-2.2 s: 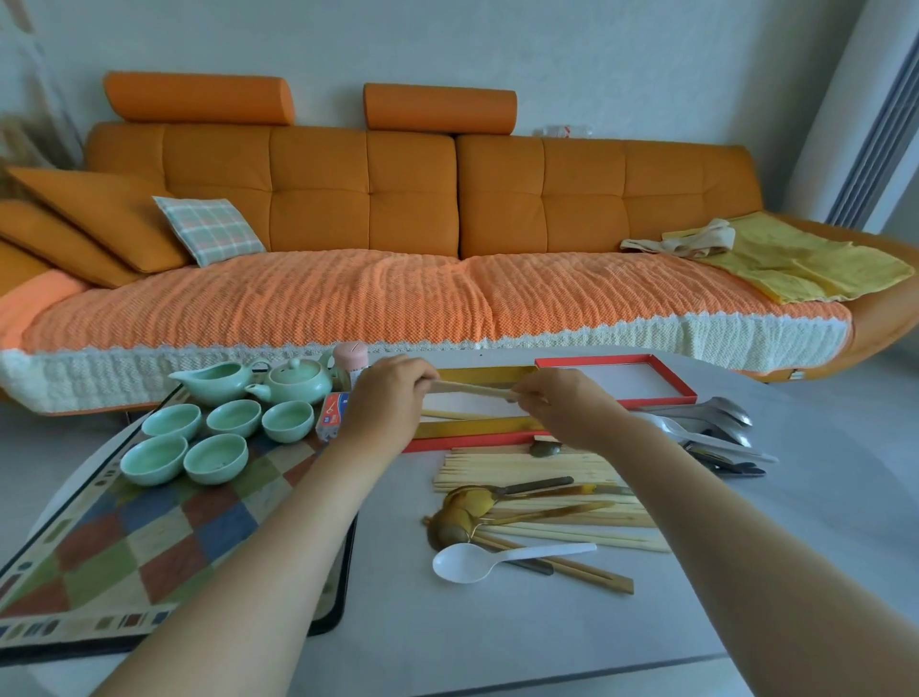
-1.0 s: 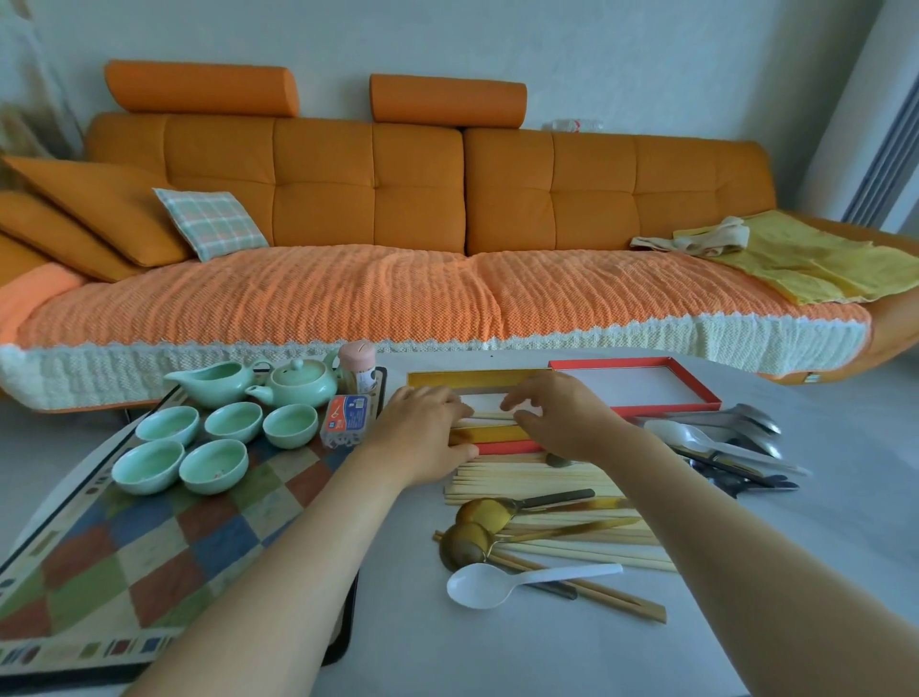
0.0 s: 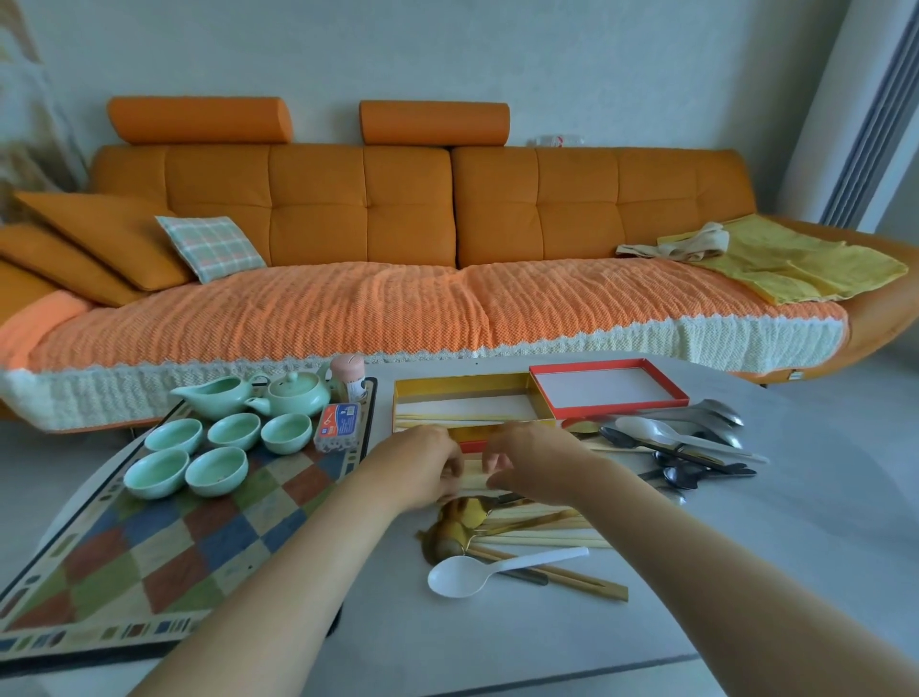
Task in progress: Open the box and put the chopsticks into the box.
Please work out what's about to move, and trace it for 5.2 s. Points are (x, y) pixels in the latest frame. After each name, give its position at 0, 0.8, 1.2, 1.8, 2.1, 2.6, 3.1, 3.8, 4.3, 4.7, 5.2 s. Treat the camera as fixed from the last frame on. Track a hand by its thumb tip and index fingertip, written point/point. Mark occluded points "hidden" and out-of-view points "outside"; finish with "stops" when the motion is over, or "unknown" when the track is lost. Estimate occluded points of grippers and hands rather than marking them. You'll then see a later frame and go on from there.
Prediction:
pale wooden chopsticks: (474, 464) (455, 392) (467, 394) (453, 409) (458, 412) hidden hidden hidden hidden hidden hidden
pale wooden chopsticks: hidden hidden hidden hidden hidden hidden (483, 465) (463, 390) (459, 402) (455, 406) (458, 410)
left hand: (460, 478)/(463, 469) (407, 393)/(413, 389) (446, 406)/(442, 393) (461, 415)/(444, 418) (464, 419)/(451, 408) (471, 448)/(477, 448) (472, 472)/(473, 467) (433, 387)/(442, 377) (444, 403)/(434, 420) (451, 408)/(440, 435) (463, 417)/(448, 410)
right hand: (485, 480)/(483, 469) (521, 387)/(503, 397) (524, 387)/(496, 382) (475, 406)/(485, 430) (474, 408)/(477, 423) (495, 453)/(490, 453) (503, 466)/(499, 470) (515, 385)/(481, 381) (506, 391)/(477, 390) (477, 406)/(495, 429) (475, 409)/(481, 423)

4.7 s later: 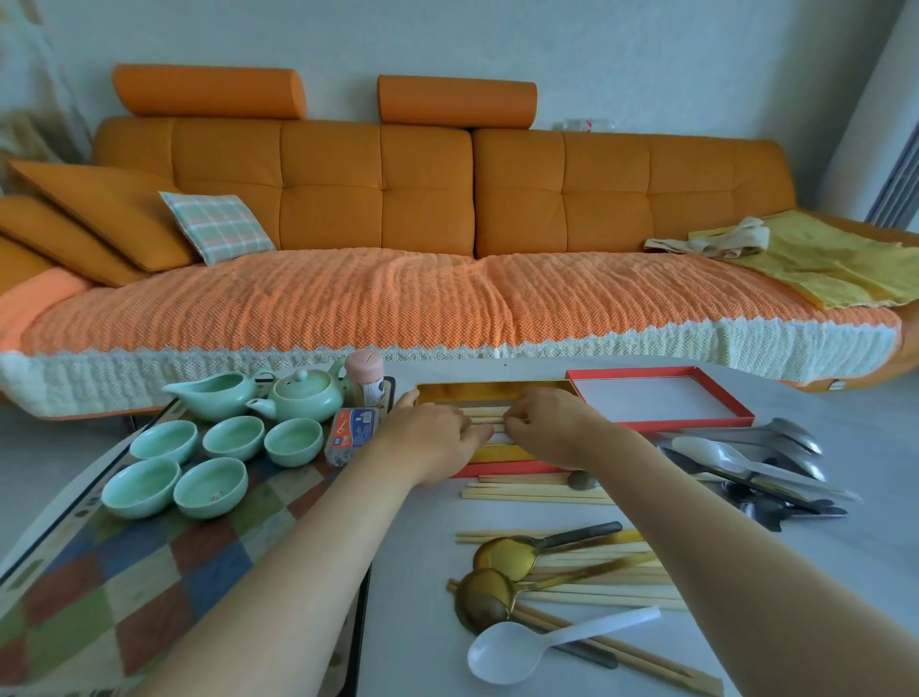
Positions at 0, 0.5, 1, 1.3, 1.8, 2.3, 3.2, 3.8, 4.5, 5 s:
pale wooden chopsticks: (530, 492) (530, 492) (530, 492) (530, 492) (521, 490) (501, 405) (514, 426) hidden hidden hidden
pale wooden chopsticks: hidden hidden hidden hidden hidden (539, 497) (539, 497) (529, 497) (498, 464) (511, 438)
left hand: (486, 420)/(469, 449) (500, 431)/(478, 420) (508, 453)/(515, 455) (521, 504)/(530, 486) (510, 490)/(507, 484) (461, 403)/(463, 403) (499, 459)/(509, 423) (515, 494)/(518, 491) (462, 456)/(465, 458) (492, 445)/(494, 422)
right hand: (514, 418)/(533, 444) (513, 421)/(516, 436) (548, 452)/(540, 465) (554, 499)/(544, 500) (543, 489)/(536, 490) (544, 401)/(526, 397) (571, 423)/(536, 419) (567, 491)/(514, 485) (535, 466)/(525, 463) (551, 417)/(528, 418)

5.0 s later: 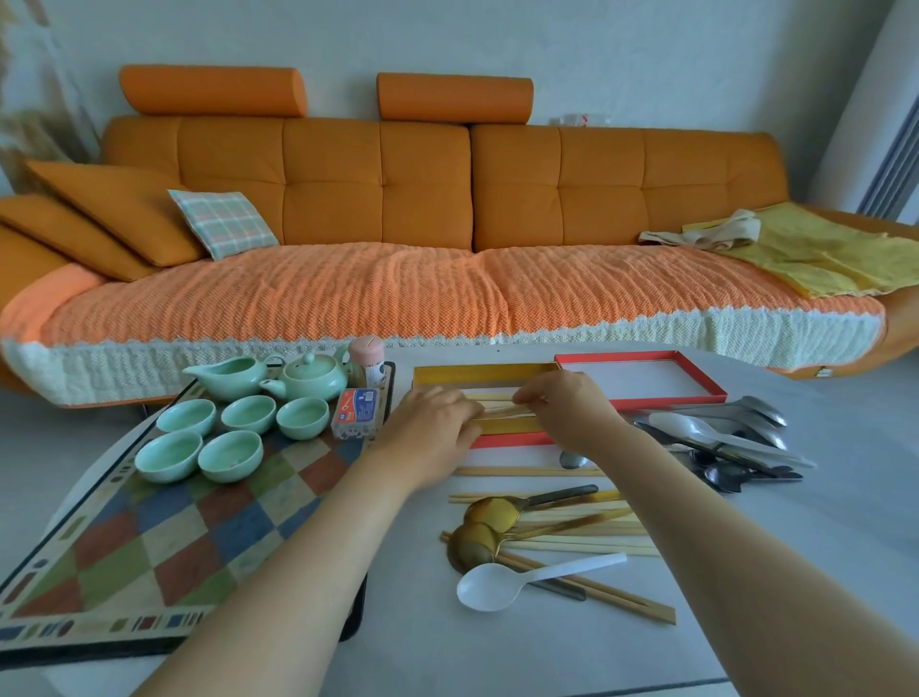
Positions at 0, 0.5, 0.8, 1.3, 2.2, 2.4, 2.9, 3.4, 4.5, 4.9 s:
tan wooden chopsticks: (517, 471) (517, 471) (517, 471) (523, 479) (501, 411) (490, 411) hidden hidden hidden hidden
pale wooden chopsticks: (586, 548) (586, 548) (586, 548) (586, 548) (586, 548) (586, 548) (586, 548) (586, 548) (517, 398) (499, 402)
left hand: (481, 418)/(484, 399) (485, 434)/(485, 403) (491, 426)/(502, 422) (503, 470)/(502, 466) (471, 409)/(471, 409) (472, 411)/(465, 409) (493, 427)/(497, 411) (554, 520)/(547, 507) (467, 382)/(471, 383) (477, 402)/(476, 380)
right hand: (536, 394)/(515, 396) (524, 416)/(514, 425) (538, 419)/(522, 424) (539, 472)/(533, 467) (544, 388)/(520, 386) (529, 397)/(511, 401) (539, 423)/(520, 420) (578, 520)/(575, 517) (573, 407)/(556, 405) (549, 388)/(521, 386)

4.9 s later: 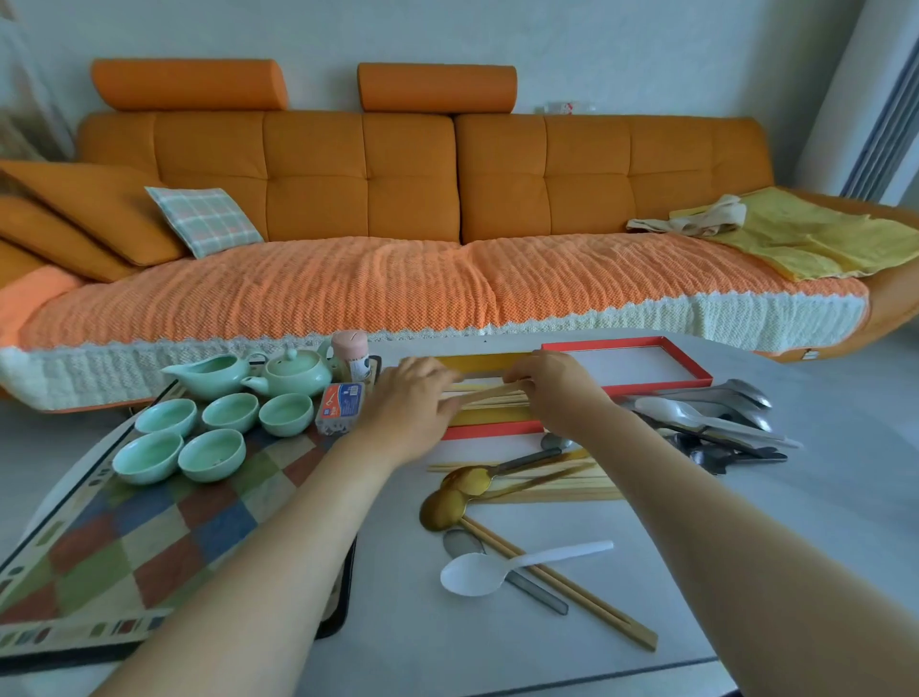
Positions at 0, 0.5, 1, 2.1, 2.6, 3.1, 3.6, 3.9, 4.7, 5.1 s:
brown bamboo chopsticks: (547, 575) (547, 575) (547, 575) (524, 432) (511, 385) (487, 409) (489, 411) hidden hidden hidden
pale wooden chopsticks: hidden hidden hidden hidden hidden hidden hidden hidden (537, 478) (534, 459)
left hand: (462, 393)/(461, 371) (476, 415)/(466, 386) (500, 463)/(501, 458) (500, 443)/(506, 444) (476, 382)/(487, 378) (472, 413)/(466, 401) (480, 435)/(482, 397) (504, 443)/(508, 443) (518, 468)/(521, 458) (512, 449)/(518, 451)
right hand: (534, 377)/(507, 376) (500, 392)/(519, 421) (530, 431)/(511, 428) (553, 507)/(552, 496) (547, 385)/(530, 382) (534, 385)/(507, 380) (506, 409)/(510, 428) (542, 444)/(526, 452) (558, 480)/(552, 475) (563, 446)/(556, 454)

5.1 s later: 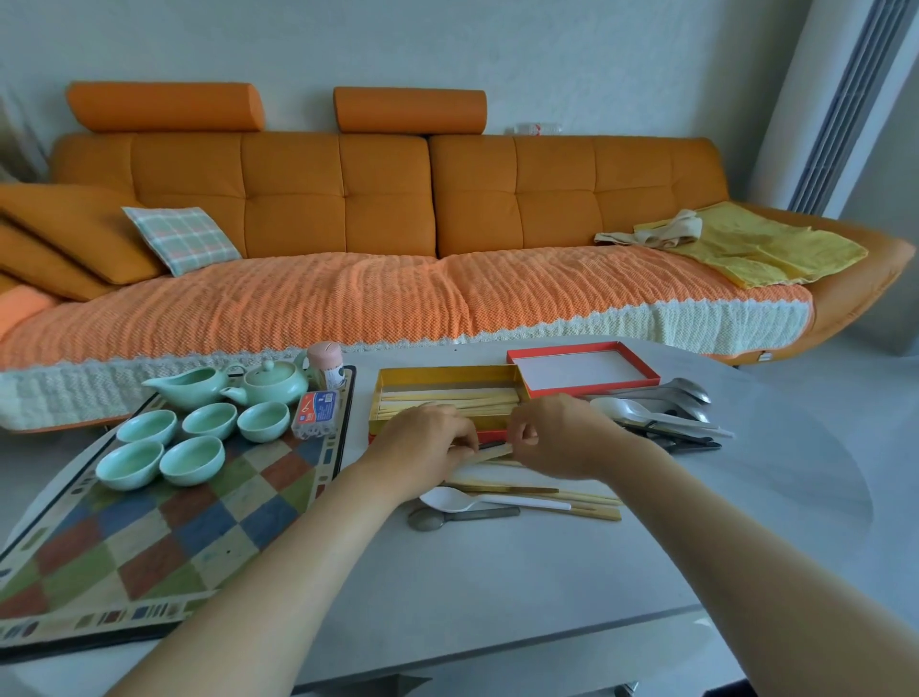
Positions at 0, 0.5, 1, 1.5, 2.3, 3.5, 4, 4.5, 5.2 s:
pale wooden chopsticks: (492, 453) (467, 389) (452, 402) (449, 406) hidden hidden hidden hidden hidden
tan bamboo chopsticks: (549, 506) (549, 506) (549, 506) (549, 506) (549, 506) (469, 394) (444, 408) stops
left hand: (472, 444)/(478, 446) (436, 388)/(440, 392) (438, 415)/(432, 405) (446, 416)/(441, 396) (477, 487)/(484, 468) (446, 397)/(450, 397) (423, 402)/(427, 405) (443, 417)/(440, 397) (465, 465)/(478, 465)
right hand: (517, 440)/(512, 447) (507, 386)/(489, 383) (496, 388)/(472, 374) (471, 397)/(461, 403) (522, 472)/(512, 473) (520, 393)/(493, 393) (470, 389)/(455, 385) (473, 399)/(457, 403) (517, 489)/(520, 483)

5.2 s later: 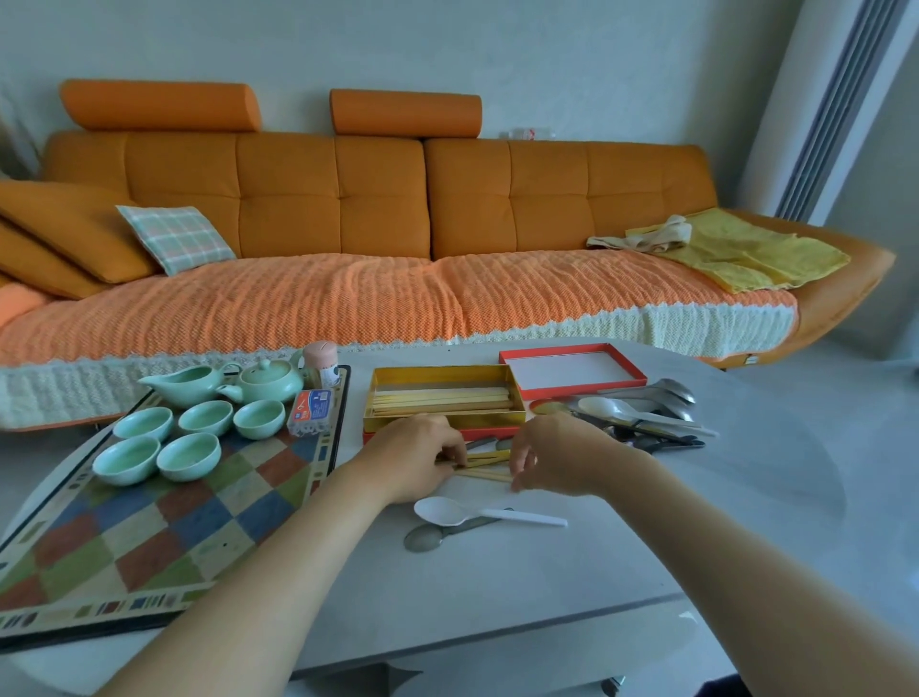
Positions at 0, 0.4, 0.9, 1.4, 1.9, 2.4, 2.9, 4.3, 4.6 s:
pale wooden chopsticks: (492, 476) (488, 476) (476, 405) (447, 384) (435, 396) stops
left hand: (457, 462)/(469, 461) (454, 456)/(477, 447) (455, 400)/(460, 402) (425, 394)/(429, 386) (433, 399)/(427, 400) (450, 414)/(453, 418) (472, 473)/(482, 461) (484, 454)/(486, 449) (482, 456)/(475, 451)
right hand: (507, 484)/(510, 479) (524, 485)/(509, 477) (513, 404)/(498, 406) (491, 376)/(465, 371) (457, 388)/(449, 397) (491, 398)/(473, 410) (528, 467)/(499, 463) (527, 480)/(516, 473) (527, 491)/(521, 485)

